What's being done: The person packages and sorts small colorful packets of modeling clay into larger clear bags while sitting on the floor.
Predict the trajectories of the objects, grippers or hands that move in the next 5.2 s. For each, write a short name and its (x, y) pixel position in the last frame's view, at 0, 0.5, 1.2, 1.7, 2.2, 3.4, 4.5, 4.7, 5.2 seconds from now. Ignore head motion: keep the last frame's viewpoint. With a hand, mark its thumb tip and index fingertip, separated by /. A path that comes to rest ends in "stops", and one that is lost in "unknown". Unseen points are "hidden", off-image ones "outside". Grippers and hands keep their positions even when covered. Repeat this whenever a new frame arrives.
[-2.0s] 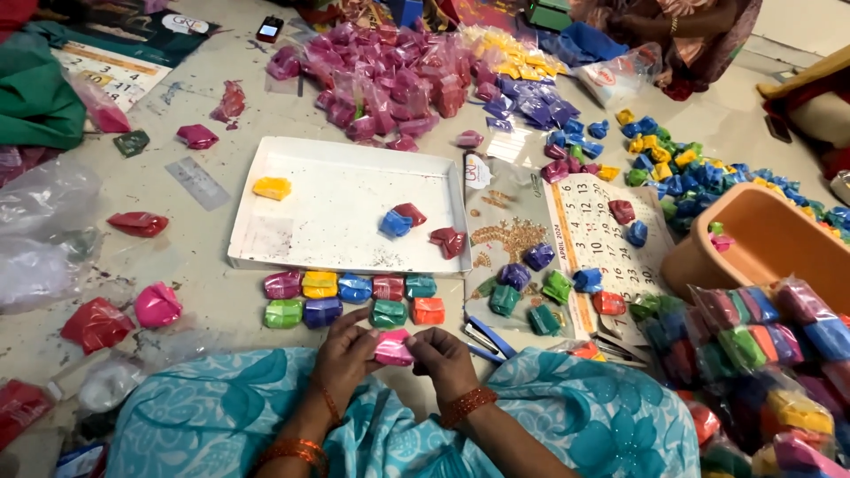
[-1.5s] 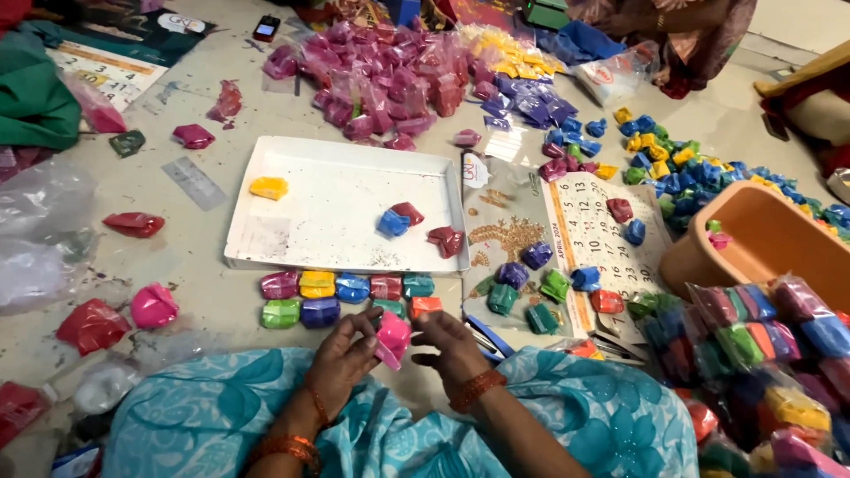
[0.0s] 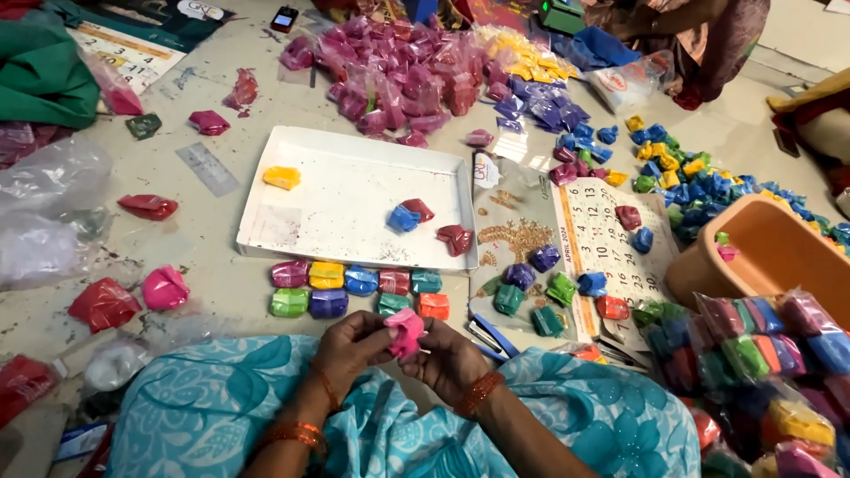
bright pink clay packet: (405, 332) (401, 323) (412, 328) (414, 350) (422, 350) (412, 355) (405, 333) (410, 328) (404, 334)
left hand: (389, 333)/(388, 328) (376, 328)/(373, 321) (393, 342)/(389, 335) (398, 355)/(392, 348) (404, 361)/(395, 351) (404, 343)/(407, 344) (405, 344)/(387, 329) (403, 341)/(395, 334) (395, 339)/(393, 330)
right hand: (423, 335)/(409, 324) (417, 335)/(416, 331) (446, 316)/(437, 321) (426, 328)/(425, 326) (437, 319)/(437, 322) (422, 330)/(424, 330) (431, 330)/(428, 341) (421, 337)/(423, 345) (418, 338)/(417, 340)

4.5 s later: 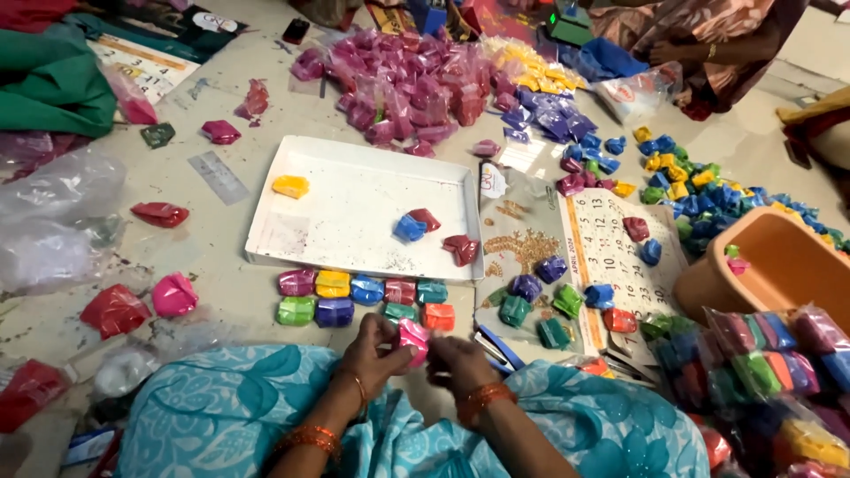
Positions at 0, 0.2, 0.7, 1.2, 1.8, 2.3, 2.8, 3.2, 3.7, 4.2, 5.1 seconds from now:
bright pink clay packet: (412, 340) (417, 335) (411, 341) (407, 341) (411, 358) (408, 362) (410, 366) (410, 342) (409, 350) (403, 352) (404, 355)
left hand: (412, 350)/(394, 335) (409, 347)/(402, 341) (401, 345)/(399, 337) (407, 347)/(402, 341) (413, 353)/(399, 363) (403, 340)/(393, 359) (391, 361)/(387, 360) (404, 351)/(400, 349) (400, 348)/(389, 345) (397, 354)/(387, 348) (403, 349)/(386, 342)
right hand: (437, 337)/(435, 349) (428, 344)/(429, 352) (425, 345)/(423, 347) (424, 337)/(423, 346) (420, 349)/(423, 359) (422, 350)/(424, 360) (423, 350)/(424, 359) (423, 351)/(420, 341) (421, 360)/(423, 360) (416, 363)/(409, 352) (406, 379)/(413, 347)

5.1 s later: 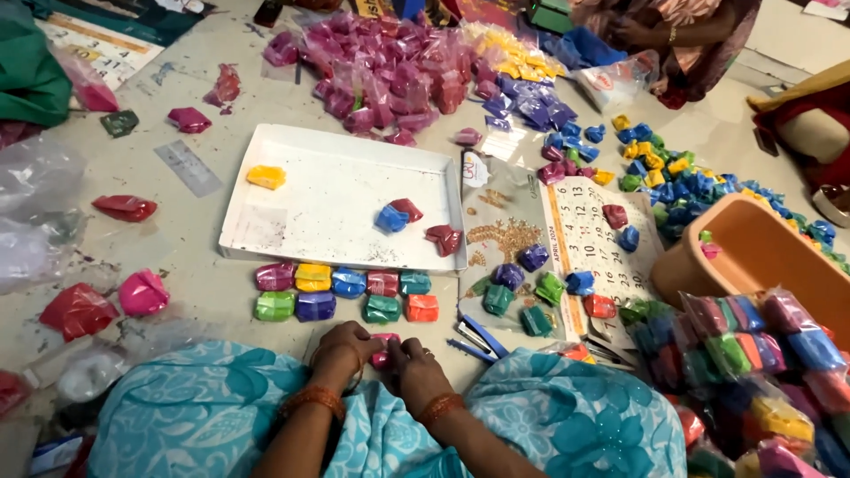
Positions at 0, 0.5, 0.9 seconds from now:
bright pink clay packet: (382, 352) (364, 338) (348, 315)
left hand: (382, 346)/(365, 339) (342, 359)/(325, 354) (302, 370)/(271, 365)
right hand: (386, 377)/(392, 343) (377, 356)/(376, 349) (362, 343)/(364, 334)

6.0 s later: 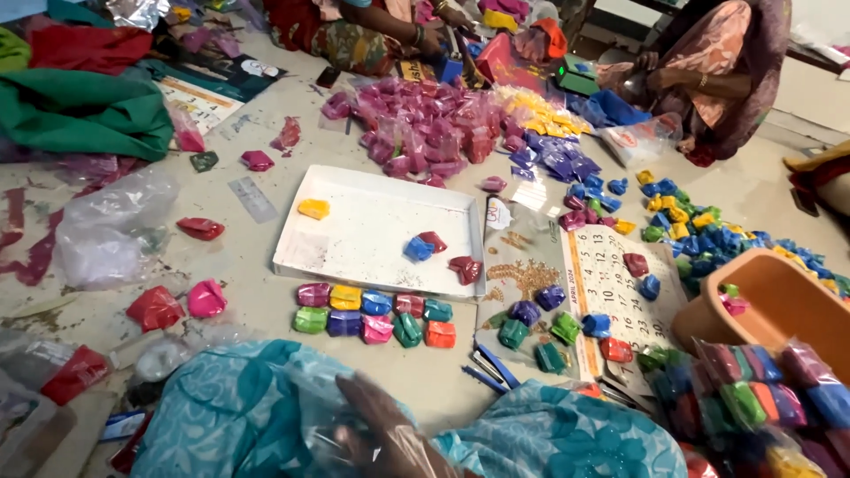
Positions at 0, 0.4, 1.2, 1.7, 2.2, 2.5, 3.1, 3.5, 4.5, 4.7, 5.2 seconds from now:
orange clay packet: (440, 335) (440, 335) (440, 335) (445, 346) (464, 316) (404, 380) (381, 413) (400, 393) (404, 396) (405, 392) (407, 415)
clear plastic bag: (339, 418) (374, 415) (395, 357) (390, 355) (385, 357) (413, 381) (425, 409) (438, 387) (452, 374) (455, 375) (456, 405)
left hand: (362, 423)/(350, 406) (347, 407)/(312, 390) (337, 317)/(350, 322) (326, 317)/(345, 324) (320, 316)/(342, 329) (356, 325)/(386, 348) (384, 344)/(402, 355) (367, 340)/(384, 346) (363, 342)/(415, 356) (373, 342)/(415, 346) (387, 357)/(424, 347)

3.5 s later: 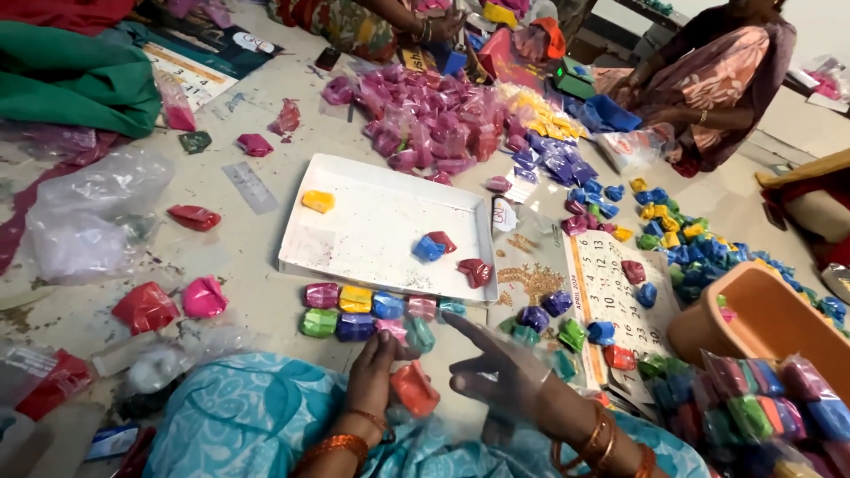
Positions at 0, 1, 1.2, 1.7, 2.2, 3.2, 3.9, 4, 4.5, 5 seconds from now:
orange clay packet: (414, 389) (423, 393) (425, 390) (429, 414) (425, 419) (393, 385) (392, 382) (389, 382) (393, 377) (409, 393)
teal clay packet: (452, 308) (452, 308) (452, 308) (452, 308) (452, 308) (452, 308) (466, 333) (464, 340) (553, 324) (478, 363)
clear plastic bag: (467, 388) (485, 376) (491, 377) (484, 406) (479, 410) (425, 348) (431, 339) (427, 340) (440, 351) (461, 369)
left hand: (384, 334)/(399, 340) (385, 338)/(435, 352) (397, 338)/(436, 343) (410, 354)/(444, 343) (400, 348)/(436, 339) (342, 335)/(396, 336) (336, 339)/(386, 333) (338, 337)/(385, 333) (358, 333)/(389, 330) (378, 342)/(411, 339)
right hand: (451, 383)/(445, 316) (528, 386)/(512, 376) (554, 375)/(515, 371) (441, 419)/(432, 391) (438, 423)/(427, 390) (478, 299)/(478, 296) (461, 332)/(462, 317) (471, 336)/(472, 326) (561, 332)/(567, 321) (494, 355)/(502, 361)

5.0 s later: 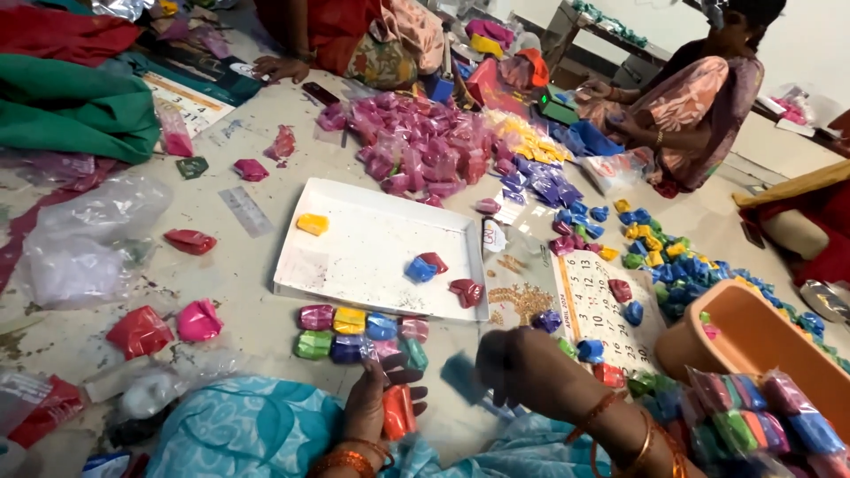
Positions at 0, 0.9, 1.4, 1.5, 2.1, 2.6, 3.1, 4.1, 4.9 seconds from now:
orange clay packet: (398, 412) (408, 423) (412, 427) (412, 429) (413, 442) (405, 429) (384, 416) (391, 414) (397, 415)
teal clay packet: (464, 376) (430, 417) (437, 387) (430, 384) (413, 390) (392, 379) (363, 366) (377, 368) (381, 369)
sea-green clay packet: (414, 353) (414, 353) (414, 353) (414, 353) (414, 353) (414, 353) (412, 349) (433, 382) (429, 398)
clear plastic bag: (449, 385) (469, 417) (474, 401) (474, 400) (474, 408) (448, 394) (409, 372) (434, 381) (448, 387)
left hand: (368, 360)/(400, 358) (393, 361)/(418, 368) (399, 364)/(424, 364) (398, 366)/(426, 365) (390, 362)/(434, 385) (359, 360)/(413, 366) (320, 358)/(386, 357) (340, 355)/(393, 357) (351, 353)/(395, 357)
right hand: (480, 370)/(488, 376) (438, 427)/(453, 411) (449, 380)/(454, 385) (443, 377)/(448, 383) (430, 397)/(435, 399) (462, 356)/(440, 337) (403, 374)/(403, 364) (445, 378)/(460, 376) (439, 382)/(438, 364)

